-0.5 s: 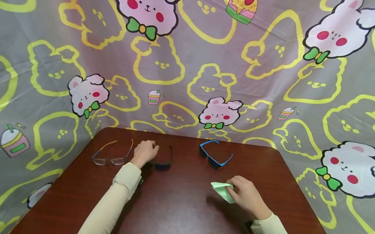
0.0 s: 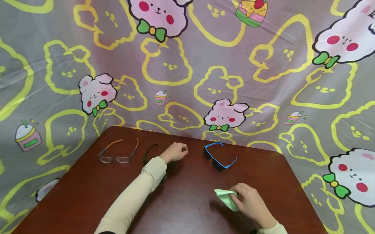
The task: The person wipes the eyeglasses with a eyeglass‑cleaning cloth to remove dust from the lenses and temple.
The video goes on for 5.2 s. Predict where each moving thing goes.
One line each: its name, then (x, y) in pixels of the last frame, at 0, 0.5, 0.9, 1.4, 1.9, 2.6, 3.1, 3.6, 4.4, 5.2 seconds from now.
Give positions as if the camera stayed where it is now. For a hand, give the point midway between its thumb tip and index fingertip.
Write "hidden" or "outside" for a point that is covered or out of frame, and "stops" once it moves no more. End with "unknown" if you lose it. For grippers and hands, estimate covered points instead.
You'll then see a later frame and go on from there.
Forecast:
blue-framed sunglasses: (214, 161) (214, 161) (214, 161) (216, 161) (217, 164) (218, 165) (220, 167) (224, 162) (213, 156) (210, 166)
light green cleaning cloth: (226, 198) (224, 199) (225, 200) (226, 202) (227, 203) (225, 202) (224, 202) (225, 197) (229, 189) (234, 178)
left hand: (188, 152) (200, 146) (205, 145) (207, 148) (207, 152) (208, 157) (210, 161) (212, 158) (193, 155) (188, 164)
right hand: (229, 194) (228, 196) (229, 197) (230, 199) (230, 200) (229, 200) (227, 199) (229, 195) (231, 186) (236, 173)

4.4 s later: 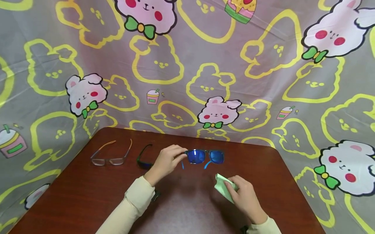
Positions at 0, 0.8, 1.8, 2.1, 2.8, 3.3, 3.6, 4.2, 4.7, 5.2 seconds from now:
blue-framed sunglasses: (206, 155) (203, 164) (203, 163) (204, 162) (204, 163) (202, 160) (202, 158) (203, 161) (204, 163) (204, 164)
light green cleaning cloth: (224, 187) (228, 176) (221, 165) (217, 161) (212, 161) (210, 164) (213, 164) (219, 163) (216, 162) (212, 161)
left hand: (187, 154) (182, 163) (183, 163) (183, 162) (186, 163) (183, 160) (182, 159) (182, 160) (185, 162) (188, 162)
right hand: (226, 184) (230, 170) (222, 170) (222, 168) (216, 169) (216, 172) (221, 172) (225, 171) (222, 169) (218, 169)

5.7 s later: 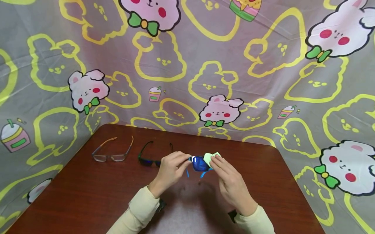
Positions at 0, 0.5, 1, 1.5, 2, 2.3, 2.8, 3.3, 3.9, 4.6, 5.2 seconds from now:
blue-framed sunglasses: (202, 164) (201, 165) (200, 170) (217, 164) (210, 159) (210, 158) (214, 159) (205, 154) (203, 154) (208, 163) (208, 164)
light green cleaning cloth: (209, 159) (206, 159) (201, 160) (197, 161) (196, 165) (196, 165) (200, 162) (204, 172) (228, 172) (228, 167) (226, 169)
left hand: (192, 160) (193, 161) (194, 162) (192, 160) (191, 157) (191, 157) (191, 158) (185, 153) (182, 154) (187, 160) (187, 160)
right hand: (214, 166) (211, 167) (206, 168) (202, 170) (200, 175) (202, 175) (205, 171) (210, 175) (229, 167) (231, 163) (228, 163)

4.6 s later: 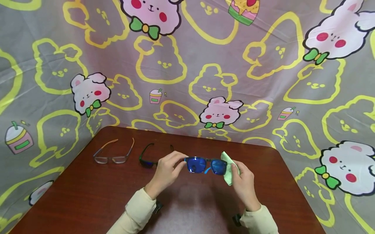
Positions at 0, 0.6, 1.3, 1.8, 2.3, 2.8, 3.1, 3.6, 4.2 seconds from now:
blue-framed sunglasses: (209, 164) (209, 164) (210, 165) (208, 169) (207, 173) (206, 173) (206, 172) (205, 168) (203, 165)
light green cleaning cloth: (229, 168) (227, 169) (229, 166) (228, 166) (228, 165) (226, 163) (229, 164) (232, 166) (222, 165)
right hand: (231, 164) (228, 164) (232, 162) (233, 165) (232, 168) (231, 170) (231, 168) (233, 165) (224, 170)

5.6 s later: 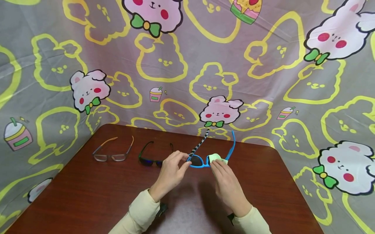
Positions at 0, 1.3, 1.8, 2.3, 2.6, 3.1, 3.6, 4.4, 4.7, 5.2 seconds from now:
blue-framed sunglasses: (205, 165) (209, 166) (209, 166) (206, 163) (210, 167) (212, 170) (203, 166) (226, 162) (223, 160) (219, 159)
light green cleaning cloth: (215, 159) (220, 156) (217, 157) (217, 158) (221, 157) (218, 156) (210, 159) (207, 158) (205, 161) (204, 161)
left hand: (190, 161) (195, 163) (195, 162) (192, 159) (196, 162) (199, 165) (197, 162) (198, 163) (197, 162) (196, 160)
right hand: (214, 171) (215, 166) (215, 164) (215, 167) (217, 166) (217, 163) (210, 168) (210, 170) (208, 171) (207, 172)

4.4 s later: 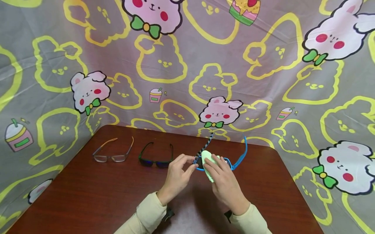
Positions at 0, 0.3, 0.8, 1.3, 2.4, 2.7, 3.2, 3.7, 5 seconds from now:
blue-framed sunglasses: (226, 162) (222, 160) (218, 159) (220, 159) (224, 164) (225, 165) (216, 161) (208, 162) (197, 166)
light green cleaning cloth: (206, 159) (205, 161) (204, 162) (202, 162) (203, 161) (203, 161) (201, 162) (201, 167) (227, 167)
left hand: (197, 163) (196, 163) (196, 160) (195, 161) (196, 162) (197, 164) (195, 162) (193, 160) (181, 157)
right hand: (209, 170) (207, 172) (206, 172) (205, 173) (203, 171) (203, 170) (205, 173) (205, 175) (232, 168)

